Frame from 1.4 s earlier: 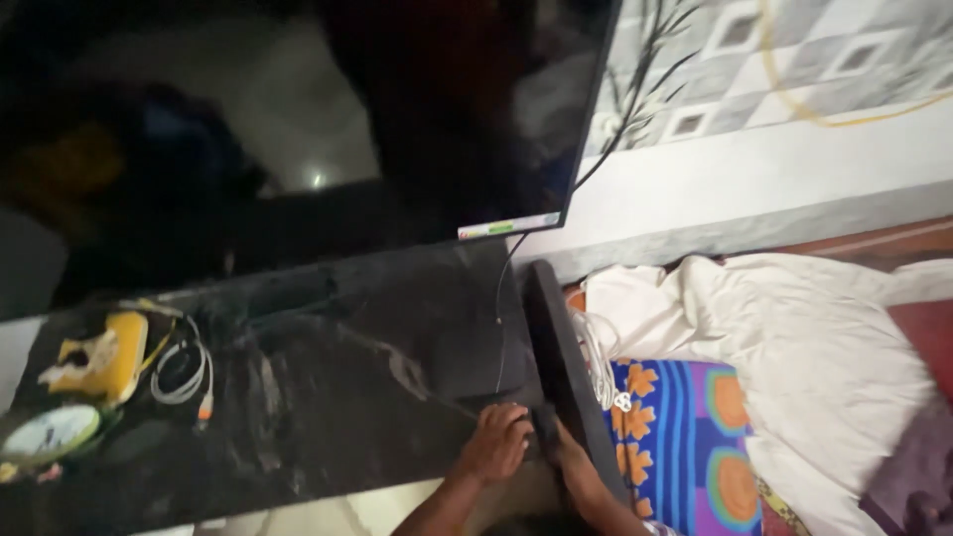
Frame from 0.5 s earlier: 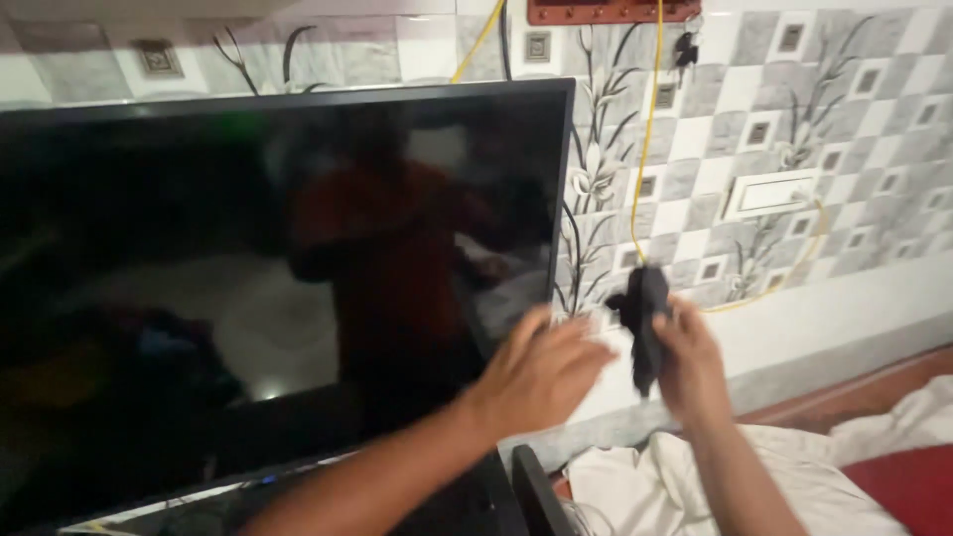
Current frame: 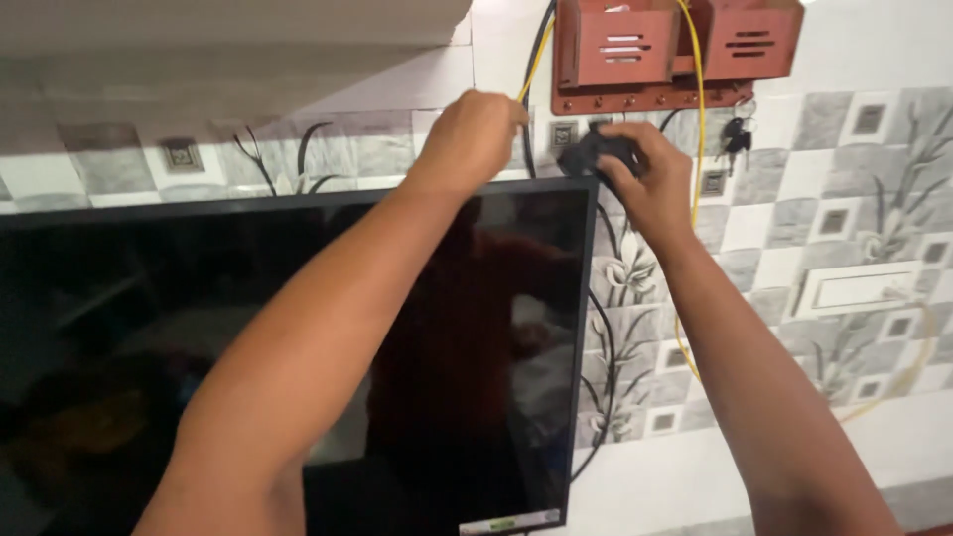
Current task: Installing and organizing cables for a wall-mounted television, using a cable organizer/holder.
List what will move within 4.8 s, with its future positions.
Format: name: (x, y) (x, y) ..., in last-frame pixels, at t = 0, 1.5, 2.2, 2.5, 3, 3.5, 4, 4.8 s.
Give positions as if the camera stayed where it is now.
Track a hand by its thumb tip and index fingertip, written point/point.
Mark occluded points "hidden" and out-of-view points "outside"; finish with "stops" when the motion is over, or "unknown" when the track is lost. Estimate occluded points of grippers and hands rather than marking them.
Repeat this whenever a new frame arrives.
black cloth: (599, 155) (610, 237) (667, 370) (664, 404) (636, 478) (647, 521) outside outside
thick black cable: (612, 357) (646, 399) (591, 272) (620, 332) (619, 335) (656, 335) (654, 362) (654, 362)
left hand: (508, 124)/(524, 125) (652, 272)/(642, 276) (616, 341)/(608, 316) (618, 402)/(620, 357) (629, 397)/(624, 356) (667, 410)/(652, 365) outside outside
right hand: (604, 162)/(611, 135) (591, 272)/(585, 259) (630, 390)/(626, 375) (634, 419)/(628, 402) (611, 478)/(610, 465) outside/(553, 532) outside outside

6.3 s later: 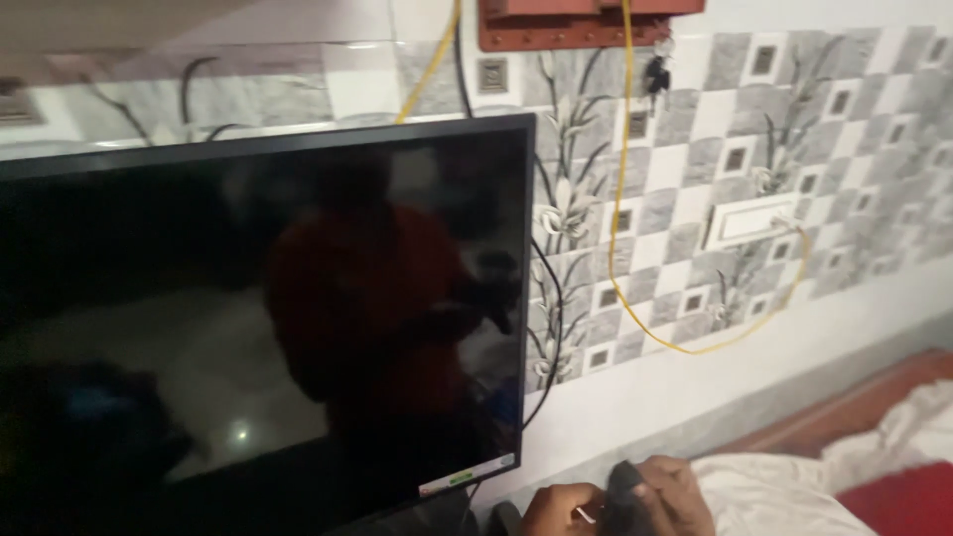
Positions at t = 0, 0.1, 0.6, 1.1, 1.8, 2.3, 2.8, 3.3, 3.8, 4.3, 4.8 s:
black cloth: (625, 499) (593, 489) (533, 433) (559, 237) (498, 74) (447, 75) (448, 57) outside outside outside outside
long yellow cable: (614, 275) (614, 275) (614, 275) (614, 275) (614, 275) (624, 76) (627, 54) (621, 53) (625, 49) (635, 39) (633, 20)
left hand: (599, 518)/(604, 505) (577, 498)/(577, 491) (535, 452)/(540, 431) (486, 457)/(492, 421) (417, 220)/(422, 201) (444, 142)/(429, 133) (435, 114)/(421, 106) (413, 84)/(402, 84) (400, 73)/(394, 61) (464, 19)/(460, 31) (485, 14)/(486, 24)
right hand: (640, 487)/(637, 475) (616, 478)/(614, 469) (565, 451)/(557, 436) (572, 255)/(578, 224) (506, 99)/(502, 66) (474, 91)/(450, 65) (472, 50)/(451, 38) (484, 7)/outside outside outside outside

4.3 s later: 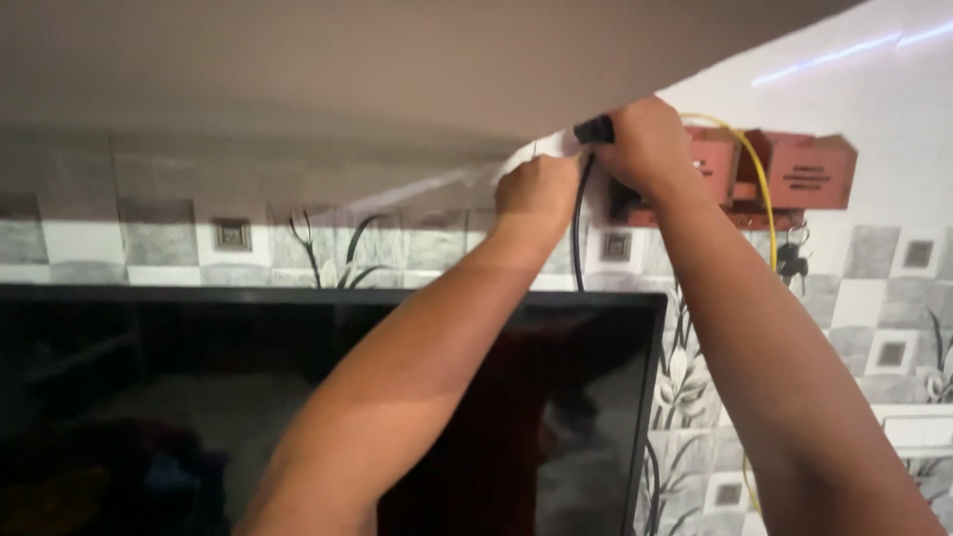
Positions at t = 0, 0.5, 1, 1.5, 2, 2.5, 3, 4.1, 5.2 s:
black cloth: (602, 137) (671, 155) (693, 149) (826, 111) (730, 269) outside outside outside outside
long yellow cable: (765, 194) (779, 166) (811, 397) (871, 243) outside outside (622, 520) outside outside
left hand: (563, 171)/(557, 181) (586, 164)/(586, 172) (605, 130)/(605, 133) (648, 130)/(631, 128) (705, 271)/(708, 258) outside outside (155, 514)/(106, 466) outside
right hand: (598, 136)/(599, 116) (640, 121)/(658, 103) (678, 101)/(681, 99) (848, 106)/(904, 40) (756, 299)/(744, 233) outside outside outside outside

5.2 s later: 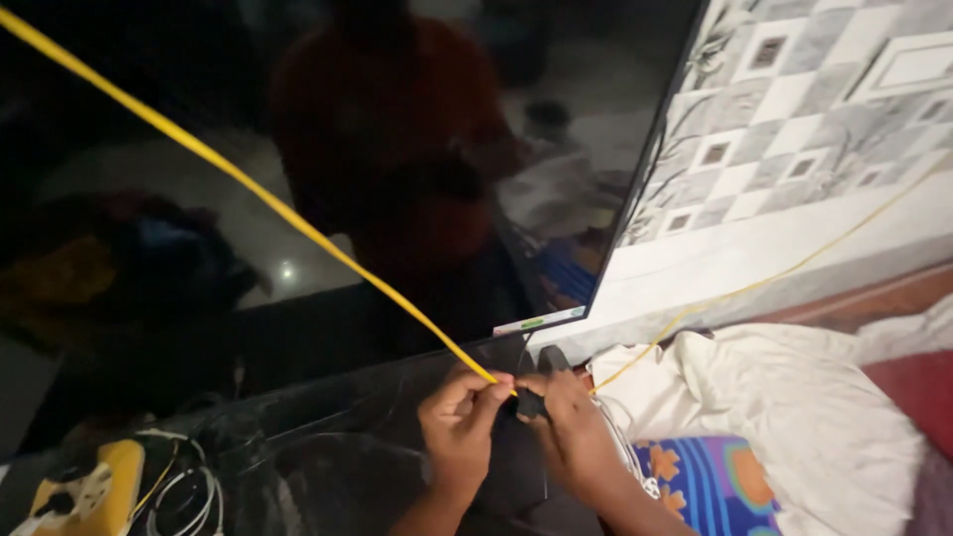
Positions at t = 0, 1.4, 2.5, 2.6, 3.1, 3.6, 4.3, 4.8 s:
black cloth: (529, 402) (580, 397) (619, 391) (621, 398) (632, 399) (694, 377) (741, 345) (737, 352)
long yellow cable: (484, 372) (532, 386) (583, 407) (575, 407) (603, 400) (649, 394) (709, 364) (699, 365)
left hand: (508, 386)/(509, 378) (564, 394)/(572, 387) (601, 404)/(610, 393) (601, 405)/(610, 400) (590, 392)/(600, 395) (602, 417)/(604, 393) (671, 378)/(680, 371) (657, 373)/(661, 367)
right hand: (537, 417)/(523, 377) (594, 412)/(600, 348) (631, 411)/(638, 352) (635, 414)/(640, 356) (646, 417)/(649, 366) (701, 387)/(710, 344) (741, 356)/(735, 328) (736, 368)/(742, 327)

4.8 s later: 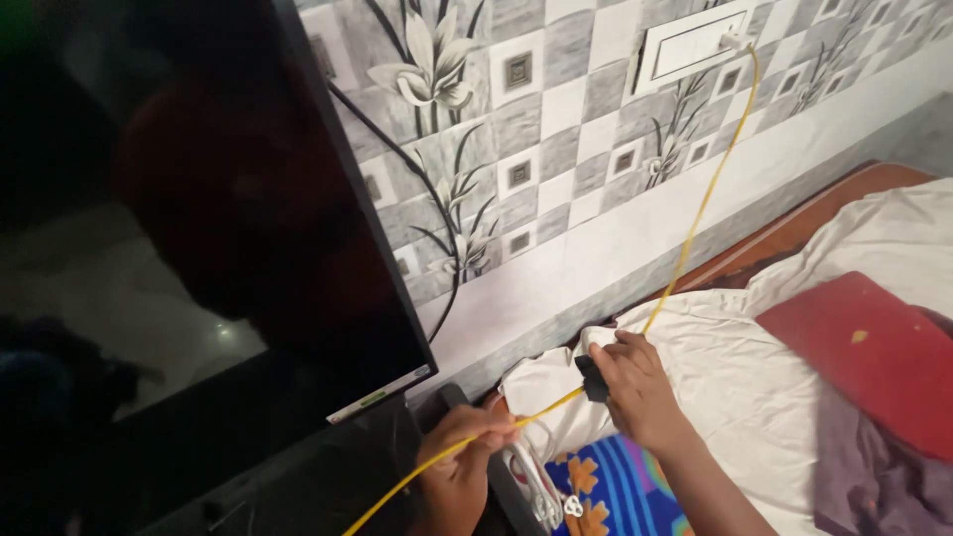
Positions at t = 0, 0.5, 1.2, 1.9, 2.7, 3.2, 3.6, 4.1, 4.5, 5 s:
black cloth: (593, 377) (581, 386) (640, 341) (558, 420) (554, 414) (561, 405) (610, 381) (594, 377) (636, 340) (614, 340)
long yellow cable: (551, 406) (543, 426) (554, 388) (564, 389) (601, 369) (602, 367) (596, 399) (642, 338) (611, 375) (666, 301)
left hand: (503, 433)/(505, 426) (494, 443)/(496, 438) (466, 423)/(475, 417) (492, 439)/(494, 432) (515, 459)/(515, 453) (503, 456)/(504, 448) (513, 471)/(514, 462) (580, 411)/(564, 370) (561, 434)/(558, 423) (594, 367)/(583, 373)
right hand: (599, 390)/(588, 352) (594, 396)/(581, 370) (641, 363)/(645, 341) (589, 427)/(583, 400) (581, 389)/(565, 371) (585, 384)/(571, 368) (624, 366)/(611, 348) (606, 369)/(617, 344) (655, 324)/(648, 306) (639, 323)/(638, 303)

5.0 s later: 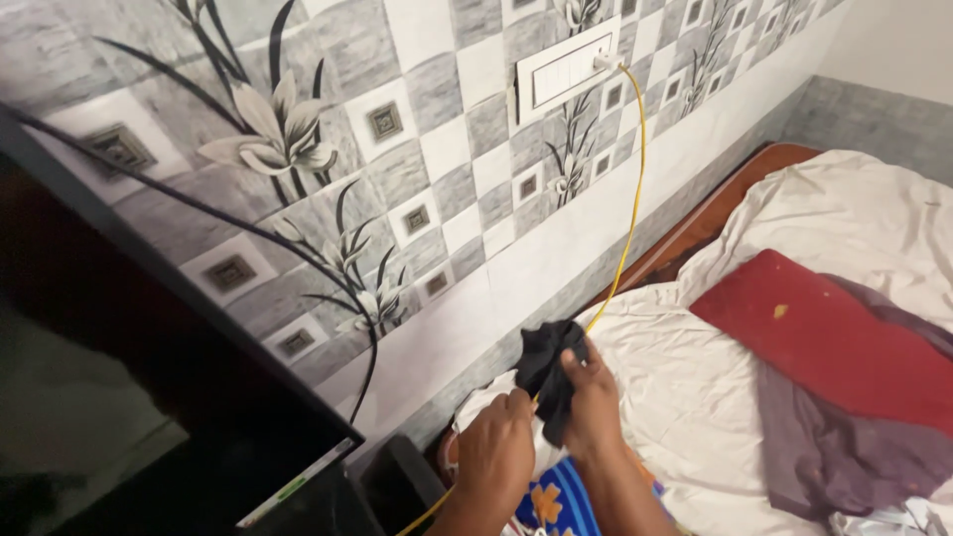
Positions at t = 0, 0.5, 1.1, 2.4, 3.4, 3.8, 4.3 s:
black cloth: (549, 369) (588, 228) (568, 252) (581, 387) outside outside outside
long yellow cable: (593, 320) (564, 278) (592, 211) (562, 320) outside outside outside
left hand: (530, 407)/(520, 414) (497, 401)/(493, 402) (561, 297)/(549, 269) (481, 480)/(473, 435) outside outside outside
right hand: (571, 348)/(568, 324) (608, 209)/(597, 205) (588, 230)/(579, 223) (590, 363)/(586, 351) outside outside outside

